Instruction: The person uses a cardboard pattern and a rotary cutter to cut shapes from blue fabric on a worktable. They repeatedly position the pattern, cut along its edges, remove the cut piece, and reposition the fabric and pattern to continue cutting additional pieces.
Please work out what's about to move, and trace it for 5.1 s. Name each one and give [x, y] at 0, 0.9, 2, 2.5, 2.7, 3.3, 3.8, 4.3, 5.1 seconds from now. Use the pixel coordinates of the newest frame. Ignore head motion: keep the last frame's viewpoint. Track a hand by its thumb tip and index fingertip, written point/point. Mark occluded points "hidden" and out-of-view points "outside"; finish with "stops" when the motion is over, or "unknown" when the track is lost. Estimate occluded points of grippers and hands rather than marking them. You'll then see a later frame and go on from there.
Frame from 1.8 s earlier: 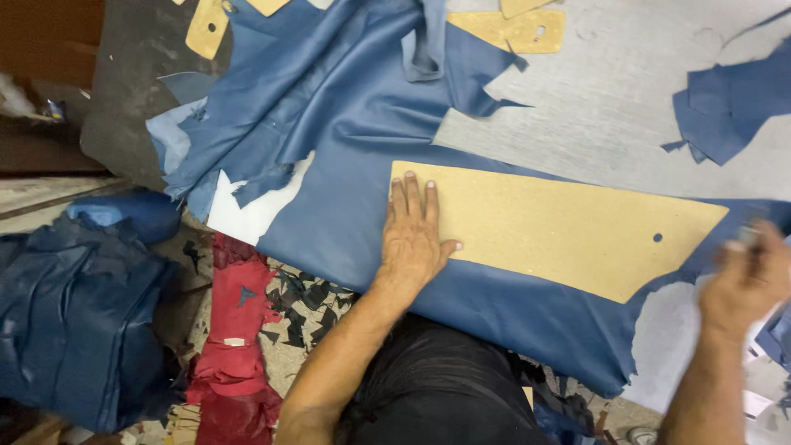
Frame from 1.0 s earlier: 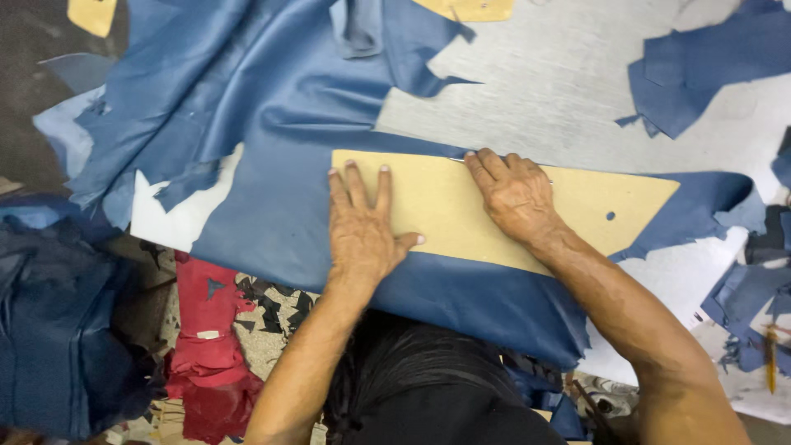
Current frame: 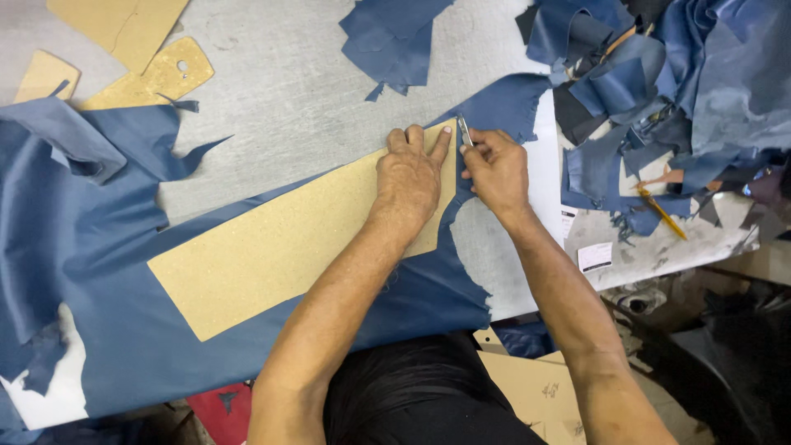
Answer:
slim metal cutter: [466, 136] [546, 145] [229, 284] [211, 292] [245, 328] [273, 292] [489, 219] [439, 206] [471, 205]
ragged blue leather offcut: hidden [502, 131] hidden hidden hidden [532, 108] stops
left hand: [421, 186]/[444, 128] [419, 195]/[444, 137] [233, 219]/[250, 214] [237, 208]/[264, 198] [239, 220]/[261, 197] [209, 258]/[248, 220] [198, 297]/[232, 226] [405, 210]/[434, 173] [388, 215]/[402, 163]
right hand: [463, 153]/[465, 139] [524, 151]/[546, 137] [233, 295]/[230, 275] [208, 292]/[203, 283] [245, 335]/[245, 323] [268, 311]/[245, 291] [493, 228]/[467, 213] [437, 202]/[444, 193] [466, 223]/[455, 204]

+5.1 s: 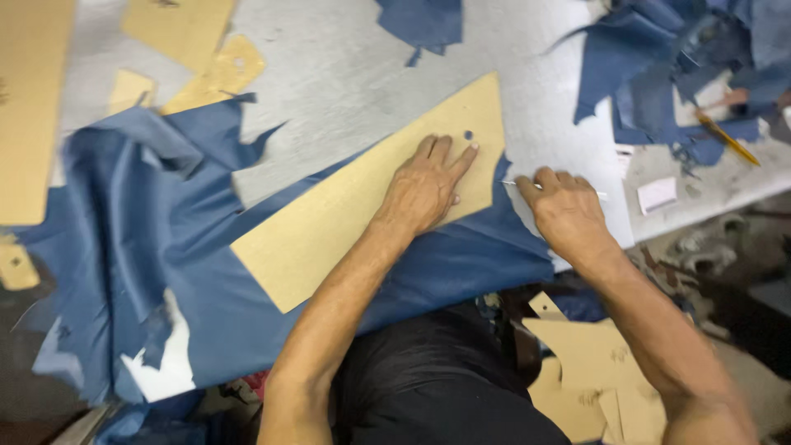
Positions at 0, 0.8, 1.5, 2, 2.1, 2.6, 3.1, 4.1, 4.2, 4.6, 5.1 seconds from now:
long tapered cardboard pattern: [365, 204] [86, 127] [52, 142] [25, 154] stops
slim metal cutter: [544, 187] [491, 169] [503, 113] [423, 22] [555, 144] [559, 241] [530, 143] [563, 88] [567, 81] stops
large blue leather hide: [192, 253] [192, 253] [192, 253] [192, 253] [192, 253] [193, 255] [233, 273] [213, 261] stops
long tapered blue leather panel: hidden [374, 218] [383, 164] [193, 86] [242, 66] stops
left hand: [457, 204]/[471, 151] [108, 161]/[96, 148] [287, 282]/[286, 263] [56, 172]/outside [179, 224]/[102, 193] [128, 209]/[116, 210] unknown
right hand: [540, 205]/[527, 187] [470, 186]/[495, 179] [470, 48]/[471, 38] [402, 62]/[415, 55] [516, 153]/[534, 143] [531, 226]/[543, 229] [525, 153]/[530, 154] [516, 126]/[532, 100] [487, 161]/[496, 129] [433, 219]/[445, 164] [433, 210]/[435, 157]

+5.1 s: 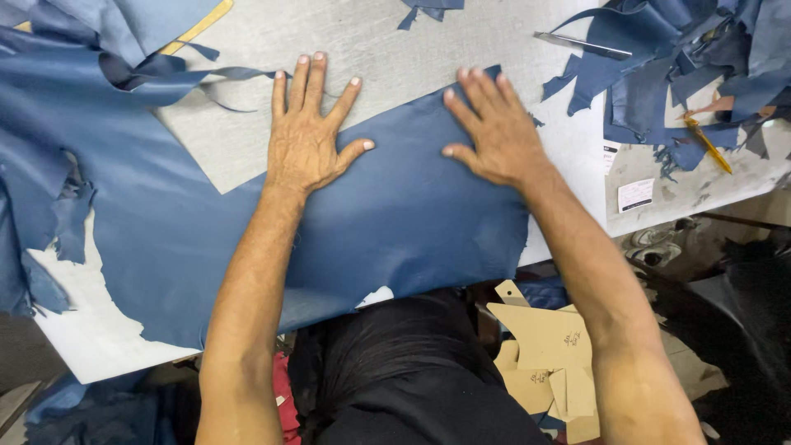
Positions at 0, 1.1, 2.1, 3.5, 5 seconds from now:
cardboard pattern with black lettering: hidden hidden hidden outside [500, 121]
left hand: [377, 146]/[355, 82] [493, 242]/[475, 167] [195, 273]/[144, 250] [104, 93]/[13, 43] [67, 343]/[58, 336]
right hand: [435, 165]/[439, 106] [462, 112]/[463, 64] [427, 220]/[449, 169] outside [582, 234]/[591, 223]

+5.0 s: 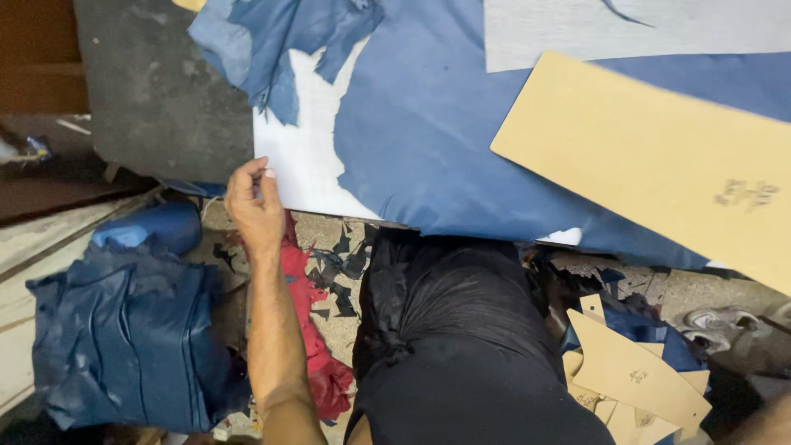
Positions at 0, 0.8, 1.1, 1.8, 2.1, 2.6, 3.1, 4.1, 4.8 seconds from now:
cardboard pattern with black lettering: [680, 167] [536, 171] [511, 172] [486, 196] [521, 172] [533, 169] [541, 165] [541, 155] [565, 161]
large blue leather hide: [433, 87] [433, 87] [433, 87] [433, 87] [433, 87] [433, 87] [433, 87] [433, 87] [466, 69]
left hand: [266, 171]/[262, 162] [392, 216]/[385, 186] [387, 216]/[384, 188] [373, 214]/[374, 186] [377, 213]/[374, 185] [391, 215]/[381, 196] [394, 211]/[390, 185] [372, 196]/[365, 176] [379, 189]/[369, 192]
right hand: [722, 300]/[733, 294] [681, 203]/[697, 178] [654, 208]/[670, 190] [625, 340]/[641, 321] [689, 233]/[711, 208] [647, 219]/[670, 199] [655, 223]/[678, 205] [637, 213]/[661, 187] [425, 201]/[407, 163]

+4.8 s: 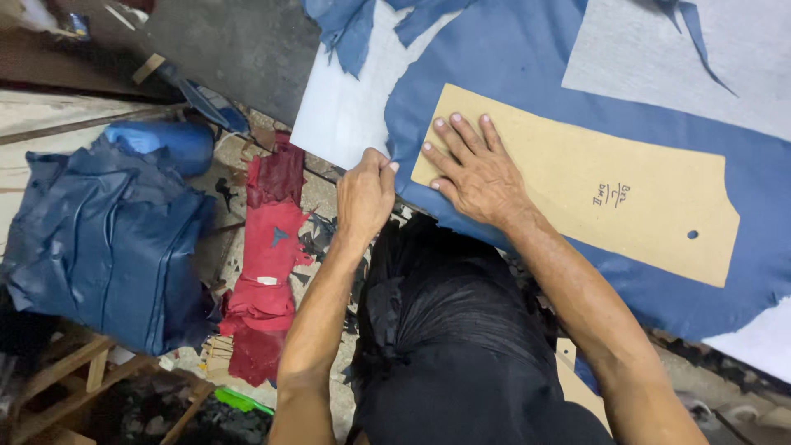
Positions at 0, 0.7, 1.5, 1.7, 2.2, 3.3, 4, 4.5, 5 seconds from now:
cardboard pattern with black lettering: [578, 188] [569, 172] [543, 177] [551, 174] [542, 174] [584, 179] [544, 173] [529, 178] [529, 178]
slim metal cutter: outside outside outside outside outside outside outside [765, 146] [421, 92]
large blue leather hide: [513, 68] [505, 52] [475, 58] stops
left hand: [394, 160]/[383, 161] [394, 181]/[381, 156] [394, 177]/[408, 132] [397, 174]/[409, 130] [402, 160]/[415, 125] [446, 181]/[433, 120] [460, 187]/[435, 117] [462, 185]/[430, 115] [462, 180]/[409, 108]
right hand: [434, 186]/[429, 143] [422, 182]/[413, 140] [653, 256]/[681, 246] [652, 260]/[677, 249] [641, 261]/[671, 251] [681, 282]/[697, 271] [734, 248]/[758, 232] [773, 171]/[782, 150] [416, 99]/[407, 74]

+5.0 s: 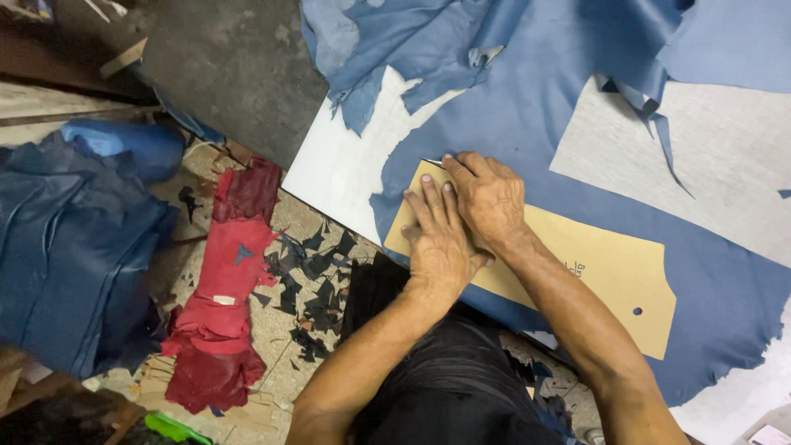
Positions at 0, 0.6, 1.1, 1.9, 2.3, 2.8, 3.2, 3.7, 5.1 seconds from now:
slim metal cutter: [457, 168] [585, 229] [723, 258] [680, 317] [648, 367] [567, 357] [422, 228] [383, 285] [681, 367]
left hand: [490, 258]/[445, 184] [490, 256]/[441, 179] [532, 264]/[527, 202] [624, 316]/[649, 267] [629, 324]/[641, 264] [543, 267]/[556, 260] [495, 214]/[492, 203] [477, 205]/[491, 212] [413, 193]/[457, 206]
right hand: [456, 180]/[450, 155] [583, 243]/[572, 213] [709, 264]/[693, 242] [685, 326]/[682, 311] [645, 361]/[653, 356] [563, 361]/[571, 352] [414, 218]/[422, 212] [379, 283]/[384, 282] [659, 370]/[652, 341]

